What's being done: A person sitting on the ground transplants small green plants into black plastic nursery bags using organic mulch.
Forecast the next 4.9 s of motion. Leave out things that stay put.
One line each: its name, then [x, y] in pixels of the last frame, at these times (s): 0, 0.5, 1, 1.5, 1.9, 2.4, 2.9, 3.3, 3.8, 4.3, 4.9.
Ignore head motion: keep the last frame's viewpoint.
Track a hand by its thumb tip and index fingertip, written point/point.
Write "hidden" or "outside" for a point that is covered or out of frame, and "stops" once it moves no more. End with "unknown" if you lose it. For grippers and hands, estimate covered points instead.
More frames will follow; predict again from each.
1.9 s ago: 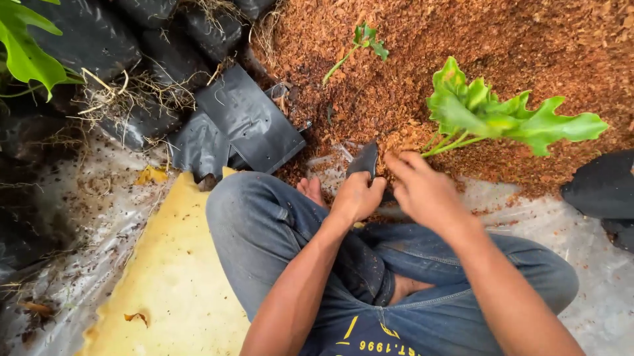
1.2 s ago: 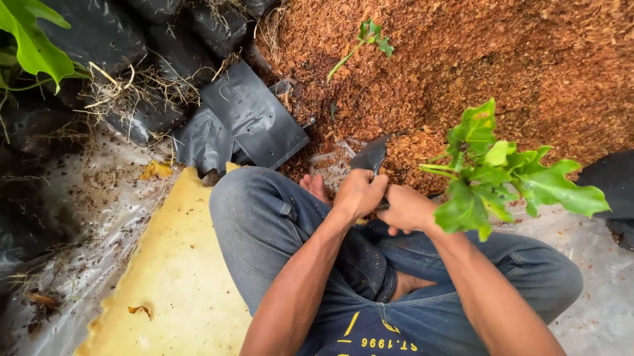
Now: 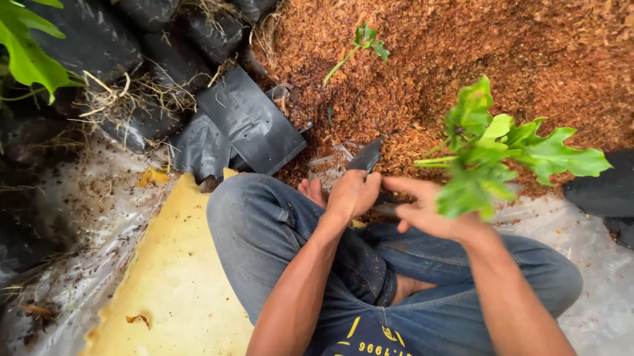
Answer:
left hand: [377, 177]/[374, 187] [378, 178]/[374, 188] [377, 175]/[377, 186] [375, 150]/[361, 165] [375, 159]/[373, 171] [370, 170]/[371, 188] [375, 163]/[371, 179] [373, 164]/[370, 178] [371, 145]/[362, 159] [370, 148]/[365, 164] [371, 156]/[365, 162]
right hand: [409, 215]/[393, 185] [394, 198]/[404, 183] [383, 214]/[378, 187] [398, 200]/[385, 170] [378, 202]/[378, 180] [389, 210]/[380, 193] [380, 204]/[385, 179] [384, 204]/[386, 183] [387, 190]/[381, 151] [383, 191]/[383, 164] [393, 202]/[388, 160]

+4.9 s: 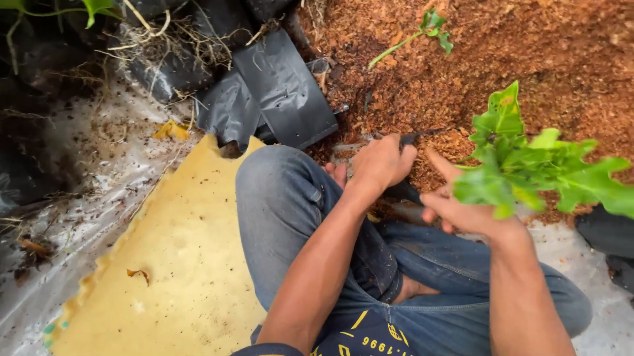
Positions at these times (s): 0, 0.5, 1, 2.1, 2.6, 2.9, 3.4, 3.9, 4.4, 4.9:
black nursery bag with leafy green plant: [438, 166] [442, 164] [436, 171] [444, 181] [459, 185] [451, 191] stops
left hand: [408, 151]/[397, 156] [409, 148]/[404, 156] [410, 133]/[392, 138] [426, 192]/[425, 200] [415, 153]/[406, 160] [427, 183]/[395, 195] [415, 183]/[406, 197] [413, 183]/[407, 195] [419, 188]/[410, 184] [411, 183]/[404, 198]
right hand: [424, 203]/[424, 158] [404, 203]/[421, 152] [439, 224]/[449, 232] [428, 211]/[423, 207] [436, 212]/[432, 217] [431, 218]/[423, 217] [413, 221]/[409, 197] [400, 221]/[401, 204] [423, 224]/[407, 199] [414, 224]/[410, 197]

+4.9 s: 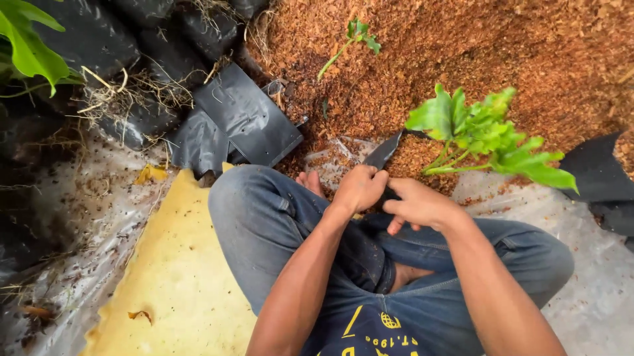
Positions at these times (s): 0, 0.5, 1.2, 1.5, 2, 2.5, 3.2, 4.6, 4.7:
left hand: [379, 169]/[378, 185] [380, 167]/[375, 185] [382, 174]/[376, 190] [403, 214]/[411, 183] [393, 181]/[388, 180] [372, 149]/[362, 147] [399, 187]/[393, 197] [393, 185]/[389, 194] [391, 187]/[386, 196]
right hand: [388, 205]/[382, 182] [403, 190]/[386, 168] [419, 203]/[399, 184] [436, 216]/[425, 191] [408, 198]/[400, 195] [399, 197]/[393, 185] [411, 208]/[402, 197] [409, 218]/[399, 193] [404, 215]/[397, 194]

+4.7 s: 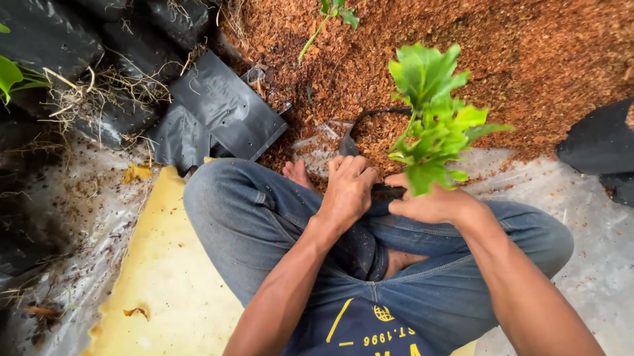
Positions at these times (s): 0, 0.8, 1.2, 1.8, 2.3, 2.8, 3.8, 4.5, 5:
black nursery bag with leafy green plant: [386, 148] [407, 149] [397, 143] [389, 142] [393, 141] stops
left hand: [376, 172]/[372, 181] [366, 123]/[364, 138] [370, 151]/[363, 167] [366, 150]/[365, 160] [368, 147]/[369, 162] [367, 148]/[364, 171] [369, 148]/[369, 160] [366, 150]/[369, 165] [368, 150]/[369, 160]
right hand: [393, 199]/[387, 178] [389, 172]/[383, 181] [375, 193]/[379, 169] [397, 171]/[391, 149] [376, 190]/[376, 171] [395, 180]/[386, 147] [369, 199]/[374, 173] [368, 200]/[372, 179] [389, 207]/[387, 171]

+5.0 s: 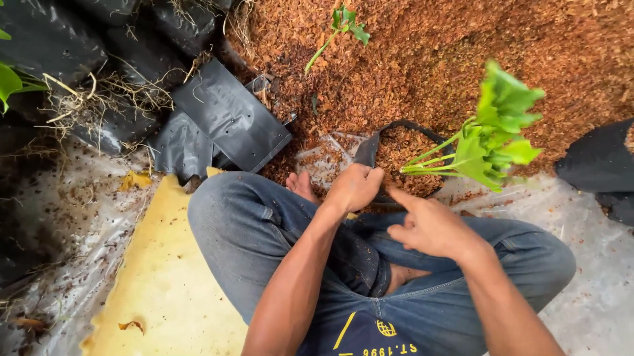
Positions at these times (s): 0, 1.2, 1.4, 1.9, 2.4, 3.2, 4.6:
left hand: [377, 168]/[376, 176] [359, 138]/[364, 149] [368, 143]/[362, 146] [380, 175]/[378, 196] [379, 178]/[380, 198] [378, 175]/[371, 194] [392, 195]/[390, 197]
right hand: [397, 229]/[395, 190] [405, 205]/[400, 205] [391, 198]/[387, 196] [399, 217]/[393, 188] [388, 213]/[388, 200] [398, 218]/[395, 196] [407, 210]/[399, 198]

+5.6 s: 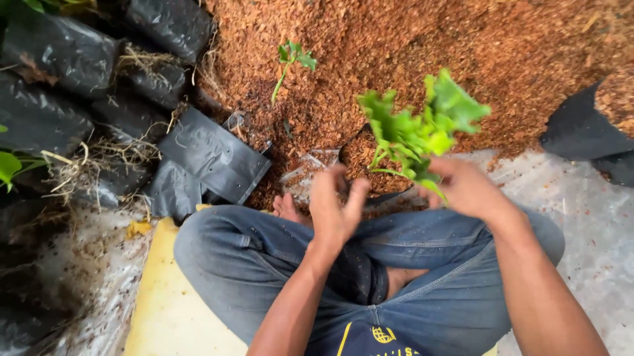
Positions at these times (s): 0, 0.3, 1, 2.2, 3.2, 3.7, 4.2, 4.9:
left hand: [358, 183]/[342, 171] [320, 141]/[331, 151] [357, 159]/[344, 149] [349, 154]/[334, 152] [362, 147]/[355, 119] [367, 132]/[365, 106] [359, 127]/[355, 118] [351, 140]/[367, 120]
right hand: [418, 182]/[424, 184] [400, 161]/[397, 142] [397, 169]/[399, 150] [408, 148]/[405, 144] [428, 184]/[421, 184] [426, 94]/[446, 56] [413, 120]/[408, 108] [419, 177]/[408, 152]

